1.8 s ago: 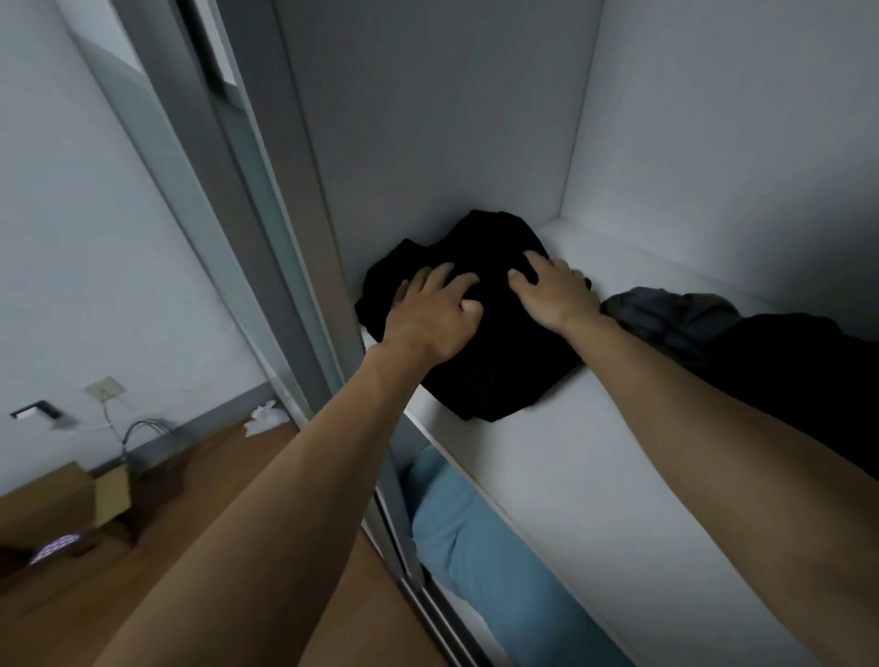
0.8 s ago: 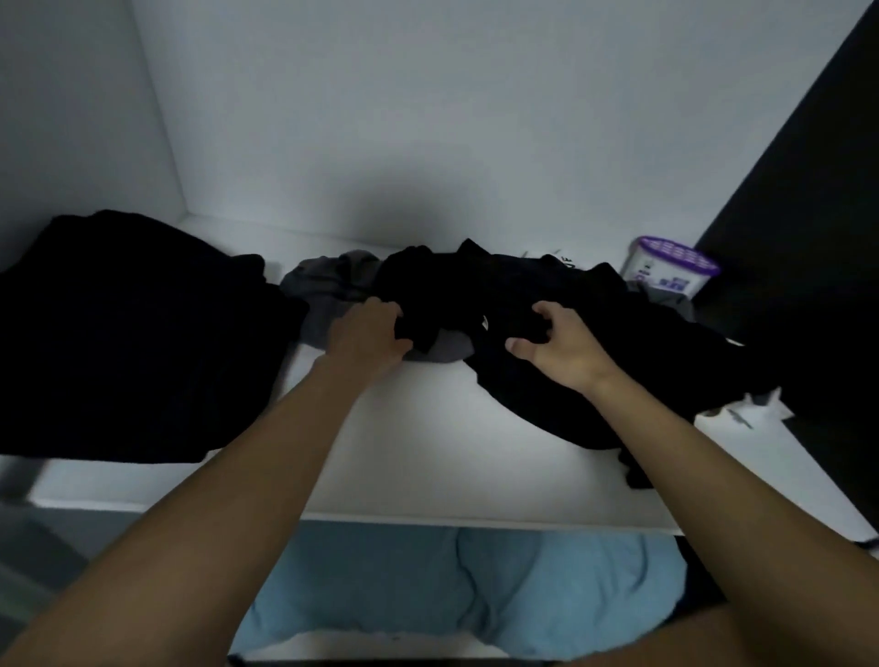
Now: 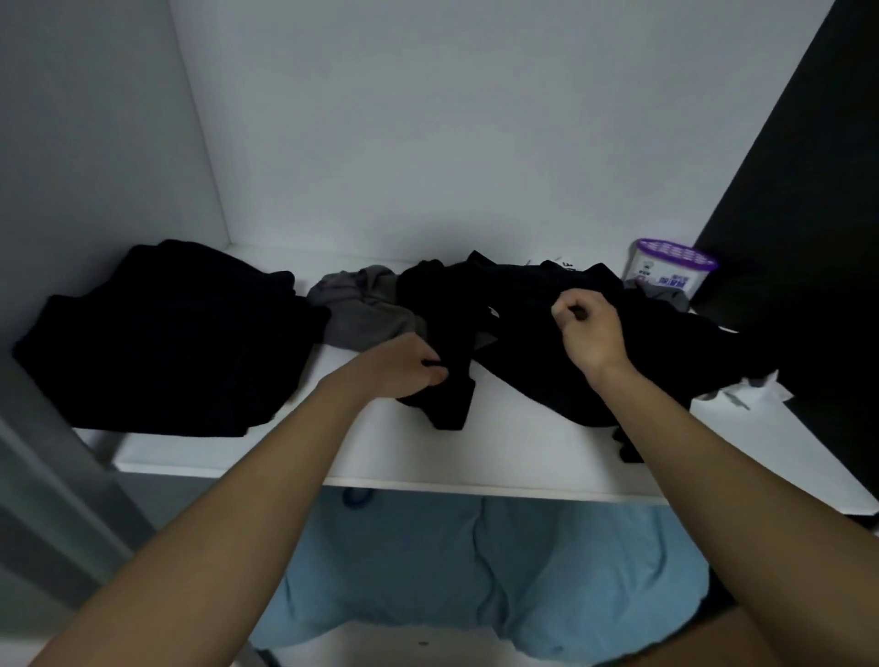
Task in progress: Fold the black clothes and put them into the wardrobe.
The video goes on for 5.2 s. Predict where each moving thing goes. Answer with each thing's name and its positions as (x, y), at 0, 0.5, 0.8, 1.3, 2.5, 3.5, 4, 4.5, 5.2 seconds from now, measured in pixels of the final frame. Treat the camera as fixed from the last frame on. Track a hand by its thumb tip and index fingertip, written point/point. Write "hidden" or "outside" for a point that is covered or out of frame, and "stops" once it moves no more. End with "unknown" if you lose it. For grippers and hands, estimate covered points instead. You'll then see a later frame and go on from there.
black shirt with white print: (501, 319) (572, 386) (575, 396) (512, 554) outside outside outside outside outside
left hand: (444, 371)/(417, 383) (521, 340)/(533, 344) (529, 349)/(535, 353) (443, 564)/(436, 530) outside outside outside outside outside
right hand: (560, 312)/(551, 312) (543, 440)/(541, 451) (627, 354)/(620, 344) (506, 464)/(525, 473) outside outside outside outside outside

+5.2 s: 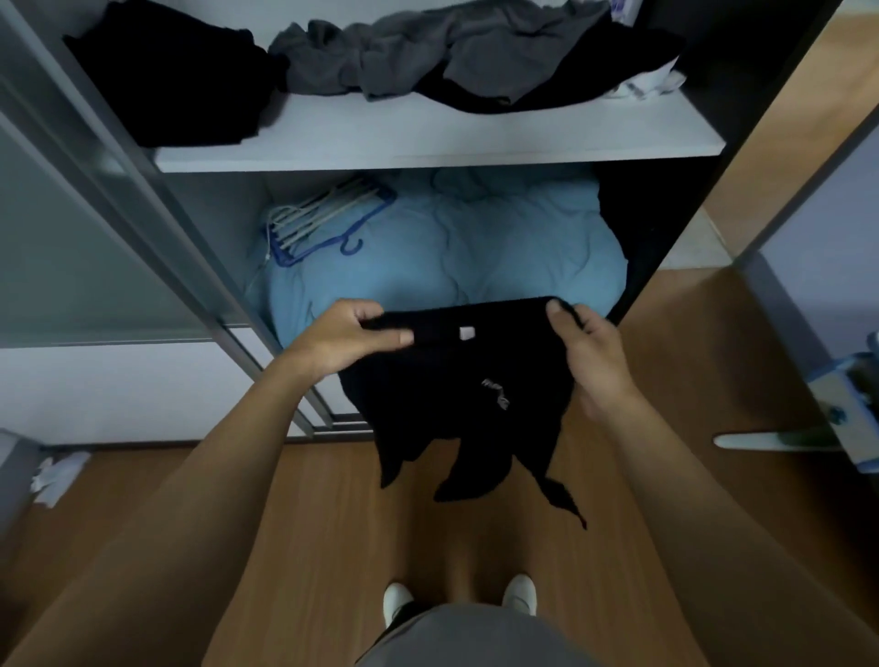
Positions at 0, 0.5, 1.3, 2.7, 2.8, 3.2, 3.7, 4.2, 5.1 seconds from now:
black shirt with white print: (464, 385) (462, 426) (462, 445) (447, 430) (449, 419) (461, 398) (469, 427) (463, 439) (464, 416)
left hand: (412, 342)/(398, 339) (365, 368)/(354, 374) (446, 404)/(439, 430) (423, 357)/(432, 344) (415, 358)/(422, 343) (407, 379)/(408, 386) (392, 370)/(397, 395) (422, 414)/(419, 423) (379, 404)/(391, 399)
right hand: (544, 304)/(536, 325) (527, 395)/(512, 387) (493, 403)/(485, 411) (443, 336)/(449, 338) (436, 323)/(441, 326) (428, 315)/(426, 318) (459, 344)/(446, 336) (465, 324)/(457, 323) (512, 306)/(495, 296)

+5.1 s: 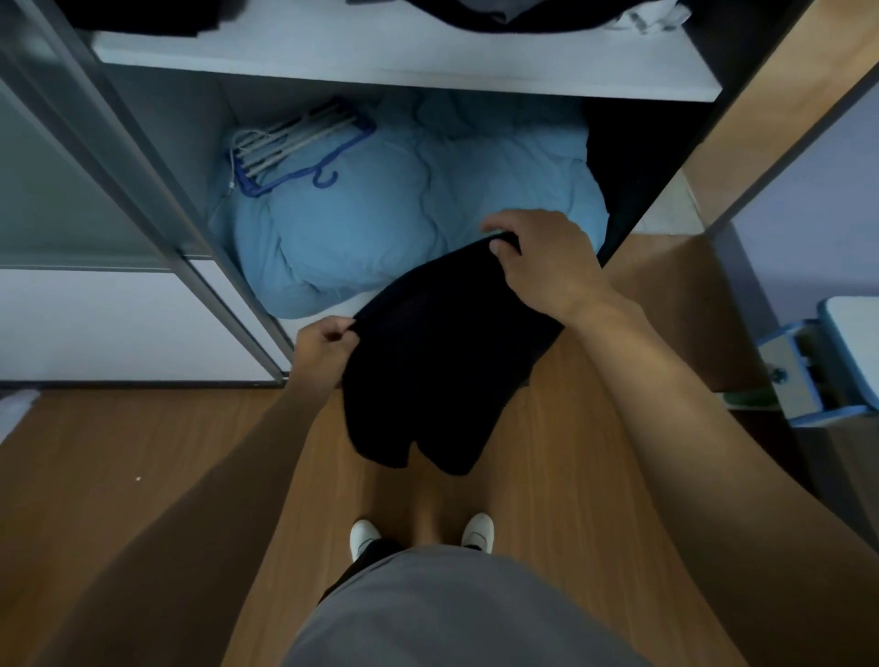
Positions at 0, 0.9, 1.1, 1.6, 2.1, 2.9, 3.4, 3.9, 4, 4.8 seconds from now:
black shirt with white print: (439, 351) (380, 346) (386, 349) (412, 409) (407, 368) (417, 380) (447, 364) (460, 358) (467, 345) (441, 339)
left hand: (352, 338)/(365, 334) (284, 290)/(301, 295) (301, 279)/(318, 291) (343, 263)/(333, 295) (336, 313)/(354, 310) (379, 299)/(414, 303) (429, 324)/(436, 349) (419, 307)/(429, 335) (417, 311)/(430, 330) (392, 261)/(422, 283)
right hand: (496, 235)/(479, 225) (404, 320)/(398, 311) (405, 315)/(383, 313) (417, 372)/(429, 366) (430, 343)/(416, 352) (405, 310)/(411, 317) (422, 303)/(429, 301) (463, 276)/(464, 291) (504, 229)/(473, 242) (496, 295)/(472, 296)

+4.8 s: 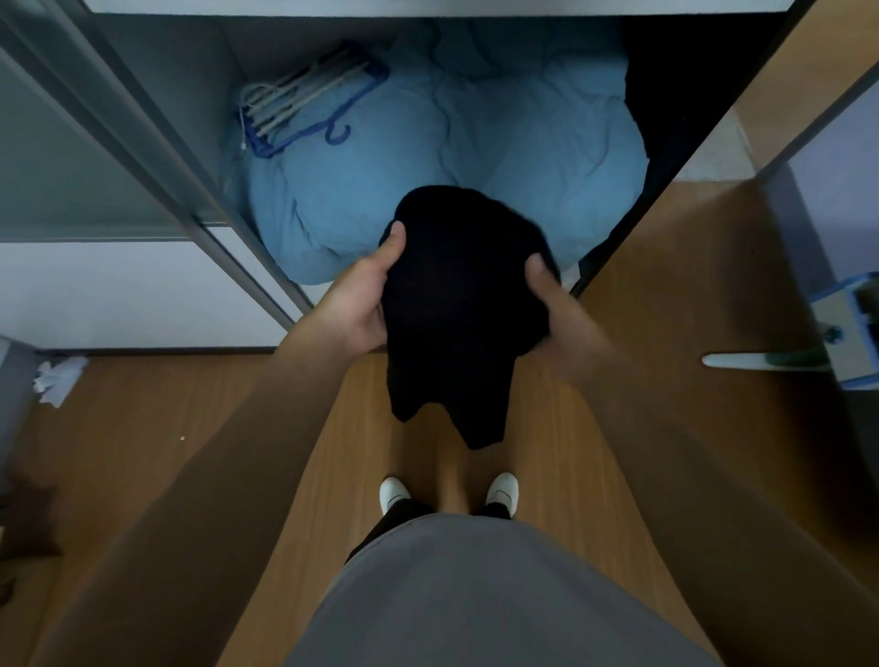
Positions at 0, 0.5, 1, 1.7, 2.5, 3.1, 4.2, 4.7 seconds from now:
black shirt with white print: (461, 305) (433, 311) (432, 309) (464, 332) (447, 333) (437, 317) (445, 288) (470, 306)
left hand: (406, 221)/(440, 245) (424, 243)/(436, 251) (411, 237)/(424, 244) (435, 267)/(446, 274) (400, 255)/(412, 271) (392, 250)/(410, 264) (416, 229)/(437, 203) (443, 263)/(437, 227)
right hand: (521, 256)/(494, 257) (446, 321)/(452, 285) (426, 346)/(454, 295) (509, 285)/(489, 281) (503, 289)/(487, 284) (496, 280)/(484, 262) (490, 260)/(481, 199) (483, 247)/(472, 205)

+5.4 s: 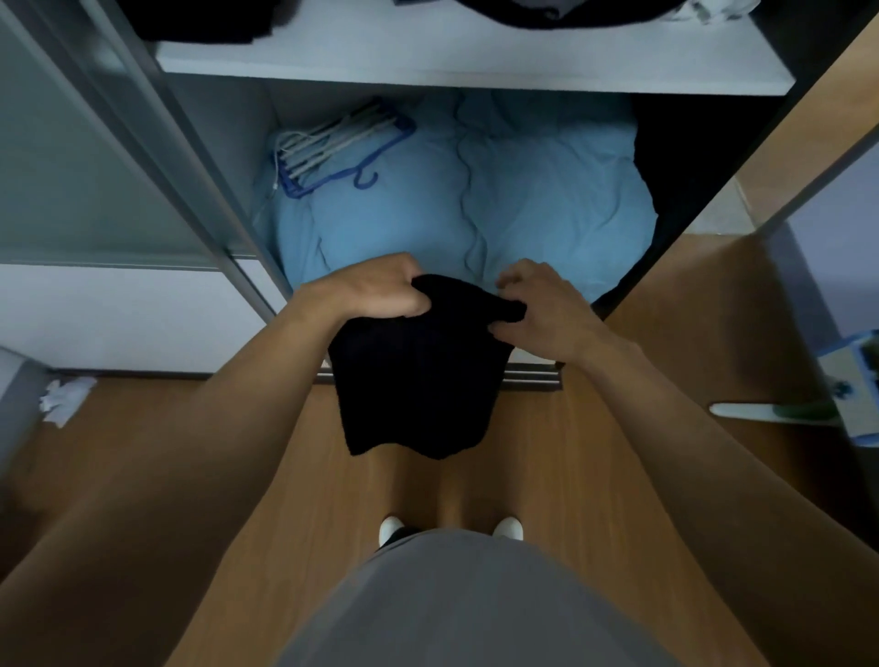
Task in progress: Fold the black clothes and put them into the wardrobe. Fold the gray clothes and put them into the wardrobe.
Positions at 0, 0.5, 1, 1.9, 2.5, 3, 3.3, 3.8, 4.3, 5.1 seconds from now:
black shirt with white print: (423, 364) (425, 354) (394, 334) (333, 283) (388, 8) outside outside outside outside outside
gray pants: (549, 7) (549, 7) (549, 7) (549, 7) (549, 7) (549, 7) (549, 7) (549, 7) (549, 7) outside
left hand: (412, 310)/(404, 304) (394, 297)/(379, 293) (284, 278)/(339, 294) (267, 233)/(254, 167) (323, 32)/outside outside outside outside outside outside
right hand: (490, 328)/(492, 312) (457, 312)/(464, 294) (439, 273)/(421, 287) (376, 240)/(374, 225) outside outside outside outside outside outside

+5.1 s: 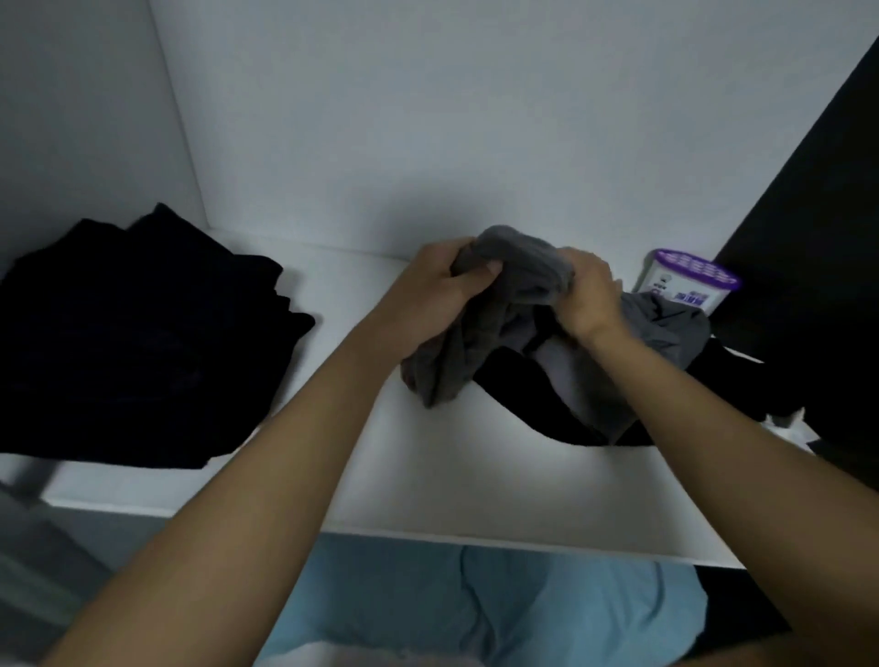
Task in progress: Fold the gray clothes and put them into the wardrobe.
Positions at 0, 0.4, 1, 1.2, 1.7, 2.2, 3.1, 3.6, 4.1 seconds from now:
gray pants: (529, 316) (586, 355) (595, 594) outside outside outside outside outside outside
left hand: (496, 264)/(506, 271) (586, 355)/(544, 313) (660, 642)/(617, 565) outside outside outside outside outside outside
right hand: (549, 281)/(548, 259) (729, 289)/(698, 294) (736, 610)/(688, 525) outside/(624, 632) outside outside outside outside outside

